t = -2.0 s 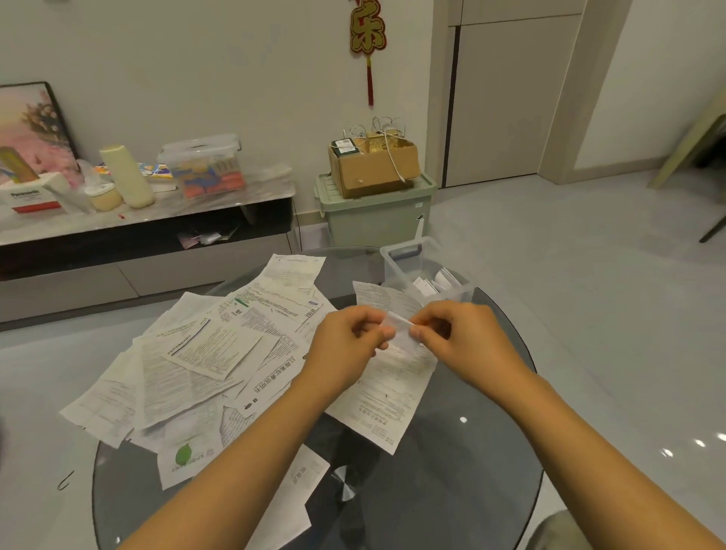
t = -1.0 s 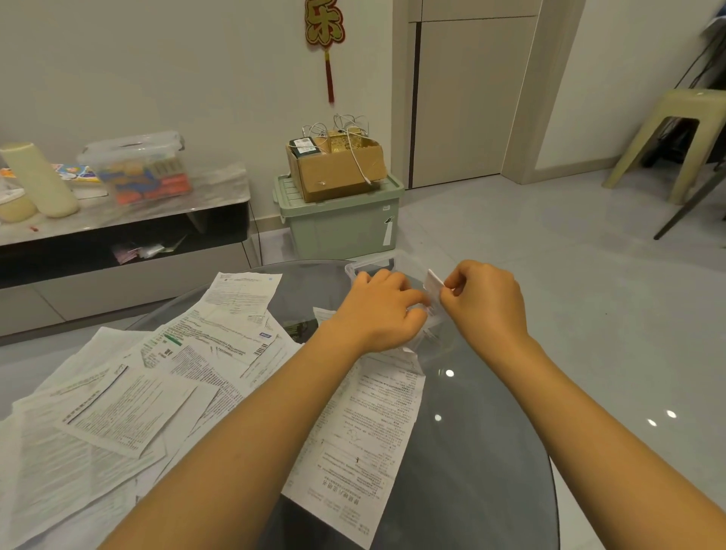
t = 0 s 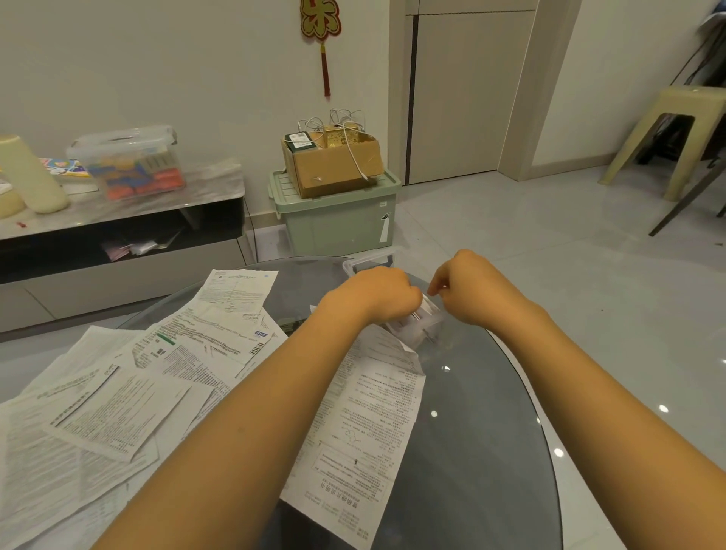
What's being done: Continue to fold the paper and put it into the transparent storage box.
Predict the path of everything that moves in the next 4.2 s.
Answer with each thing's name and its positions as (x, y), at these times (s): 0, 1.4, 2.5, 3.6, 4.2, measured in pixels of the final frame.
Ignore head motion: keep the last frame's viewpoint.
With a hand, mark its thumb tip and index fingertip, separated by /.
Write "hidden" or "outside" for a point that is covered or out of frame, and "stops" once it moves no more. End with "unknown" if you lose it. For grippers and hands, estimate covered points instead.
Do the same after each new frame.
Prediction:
large printed leaflet: (361, 437) (352, 409) (346, 431) (352, 463) (330, 474)
left hand: (403, 291)/(393, 306) (331, 499)/(346, 443) outside/(332, 521) (321, 540)/(275, 405) outside/(381, 493)
right hand: (447, 286)/(429, 291) (360, 496)/(352, 464) (377, 539)/(380, 539) (402, 502)/(401, 377) (411, 526)/(381, 511)

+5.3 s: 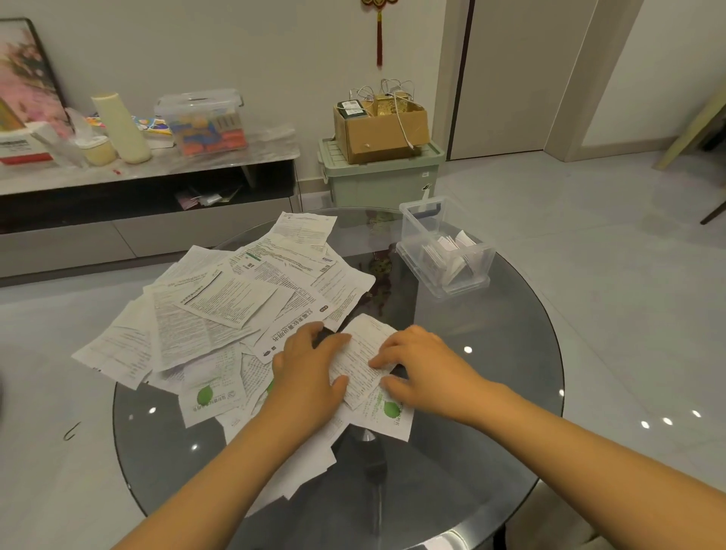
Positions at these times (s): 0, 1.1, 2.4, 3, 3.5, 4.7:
large printed leaflet: (363, 357) (367, 343) (377, 374) (357, 309) (355, 347) (304, 381)
left hand: (348, 366)/(347, 324) (371, 365)/(365, 367) (354, 316)/(361, 318) (337, 326)/(351, 309) (341, 332)/(347, 325) (289, 386)/(290, 390)
right hand: (377, 370)/(362, 351) (385, 365)/(389, 371) (376, 323)/(369, 328) (385, 305)/(368, 303) (366, 317)/(356, 323) (301, 376)/(307, 373)

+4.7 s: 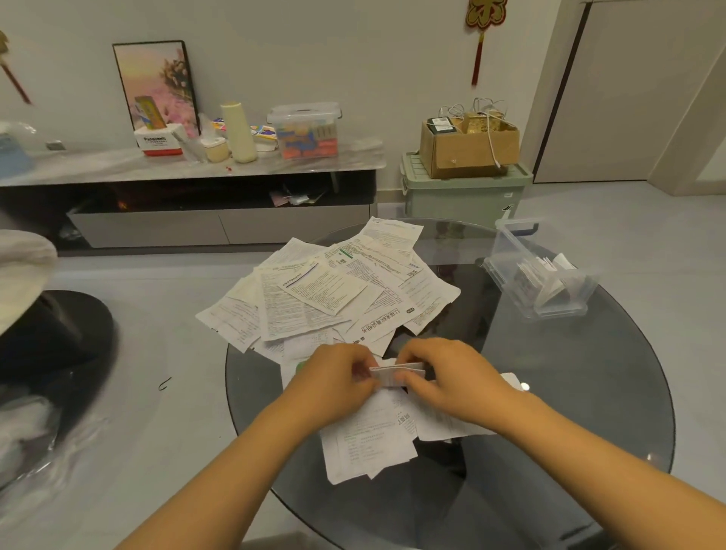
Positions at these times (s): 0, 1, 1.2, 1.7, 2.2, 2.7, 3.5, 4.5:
large printed leaflet: (395, 372) (393, 380) (397, 365) (461, 327) (556, 289) (619, 231) (578, 244) (567, 260)
left hand: (380, 374)/(382, 377) (402, 380)/(400, 356) (399, 357)/(402, 359) (442, 318)/(441, 316) (540, 292)/(548, 279) (564, 259)/(575, 250) (578, 255)/(566, 275) (549, 244)/(561, 247)
right hand: (394, 367)/(397, 365) (387, 381)/(385, 355) (405, 355)/(402, 358) (472, 317)/(466, 311) (561, 277)/(557, 275) (623, 229)/(638, 210) (586, 237)/(584, 233) (570, 236)/(566, 229)

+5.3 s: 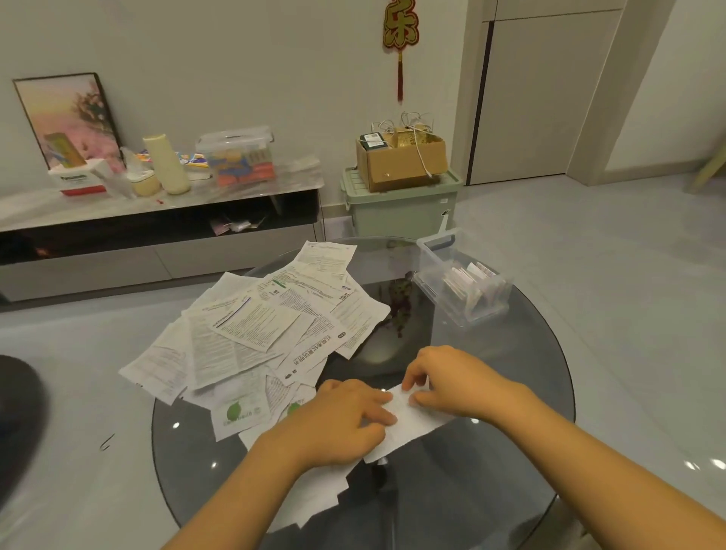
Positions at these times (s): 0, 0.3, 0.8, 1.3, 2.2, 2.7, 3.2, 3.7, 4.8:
leaflet with green leaf logo: (403, 421) (395, 384) (392, 387) (394, 386) (393, 380) (394, 386) (393, 384) (391, 390) (401, 402)
left hand: (383, 420)/(405, 416) (396, 416)/(400, 372) (404, 432)/(402, 380) (398, 420)/(402, 368) (379, 378)/(371, 333) (386, 389)/(396, 368) (389, 393)/(398, 374) (378, 379)/(387, 355) (389, 392)/(391, 397)
right hand: (406, 390)/(398, 382) (410, 399)/(400, 380) (402, 404)/(396, 388) (394, 383)/(398, 382) (407, 369)/(400, 345) (391, 397)/(388, 367) (393, 383)/(394, 376) (402, 371)/(393, 368) (390, 401)/(393, 378)

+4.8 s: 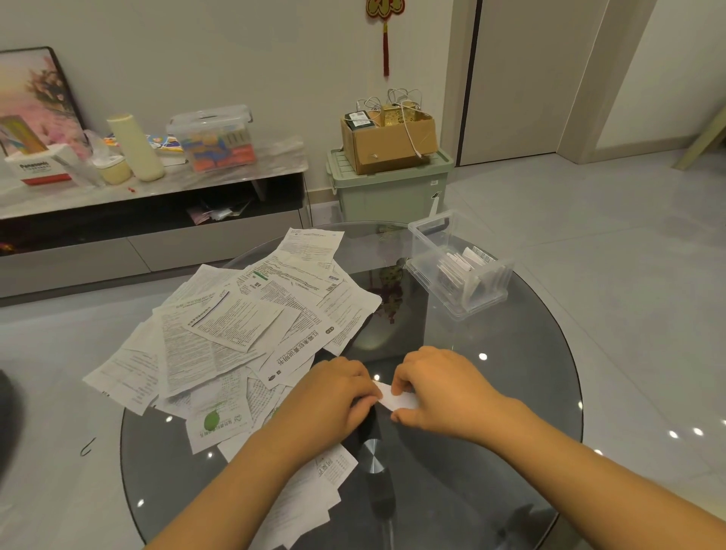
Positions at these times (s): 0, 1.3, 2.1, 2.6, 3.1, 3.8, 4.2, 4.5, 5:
leaflet with green leaf logo: (395, 398) (494, 215) (482, 236) (484, 262) hidden hidden hidden hidden hidden
leaflet with green leaf logo: (318, 454) (318, 454) (318, 454) (318, 454) (318, 454) (316, 470) (324, 440) (361, 435) (359, 419)
narrow printed leaflet: hidden hidden hidden hidden hidden (316, 504) (347, 489) (356, 477) (366, 452)
left hand: (382, 393)/(385, 397) (475, 243)/(483, 242) (482, 252)/(483, 264) (478, 250)/(477, 264) (432, 274)/(449, 259) (335, 398)/(356, 366) (314, 384)/(339, 368) (349, 428)/(375, 382) (378, 463)/(372, 420)
right hand: (383, 402)/(385, 376) (515, 213)/(510, 219) (502, 226)/(500, 232) (495, 240)/(494, 238) (444, 259)/(432, 254) (379, 382)/(368, 375) (371, 403)/(360, 393) (377, 445)/(352, 403) (382, 441)/(375, 410)

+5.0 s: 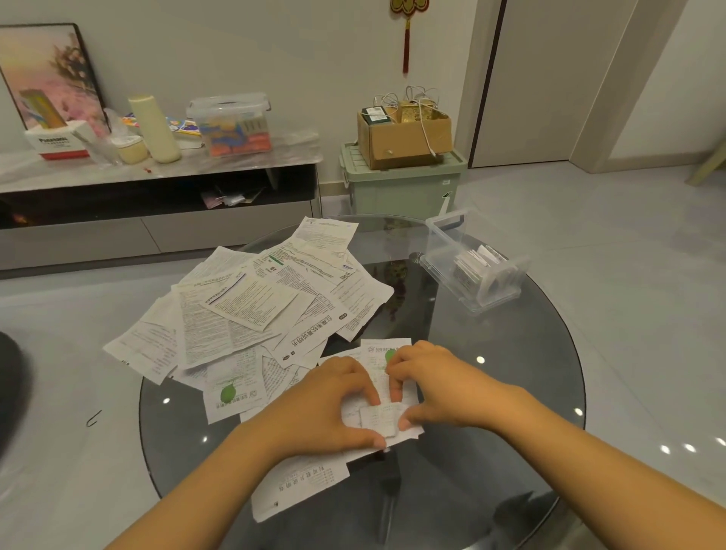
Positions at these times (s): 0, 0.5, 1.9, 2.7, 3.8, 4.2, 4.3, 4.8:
leaflet with green leaf logo: (383, 391) (395, 385) (393, 371) (388, 368) (424, 306) (492, 244) (499, 234) (510, 227)
left hand: (389, 441)/(383, 402) (392, 414)/(397, 371) (395, 392)/(395, 359) (377, 363)/(384, 340) (411, 295)/(419, 294) (478, 242)/(482, 243) (490, 233)/(492, 232) (496, 239)/(507, 241)
right hand: (392, 423)/(386, 393) (391, 375)/(398, 382) (398, 390)/(393, 361) (399, 358)/(386, 344) (419, 297)/(420, 301) (488, 242)/(488, 250) (496, 235)/(495, 242) (514, 227)/(514, 230)

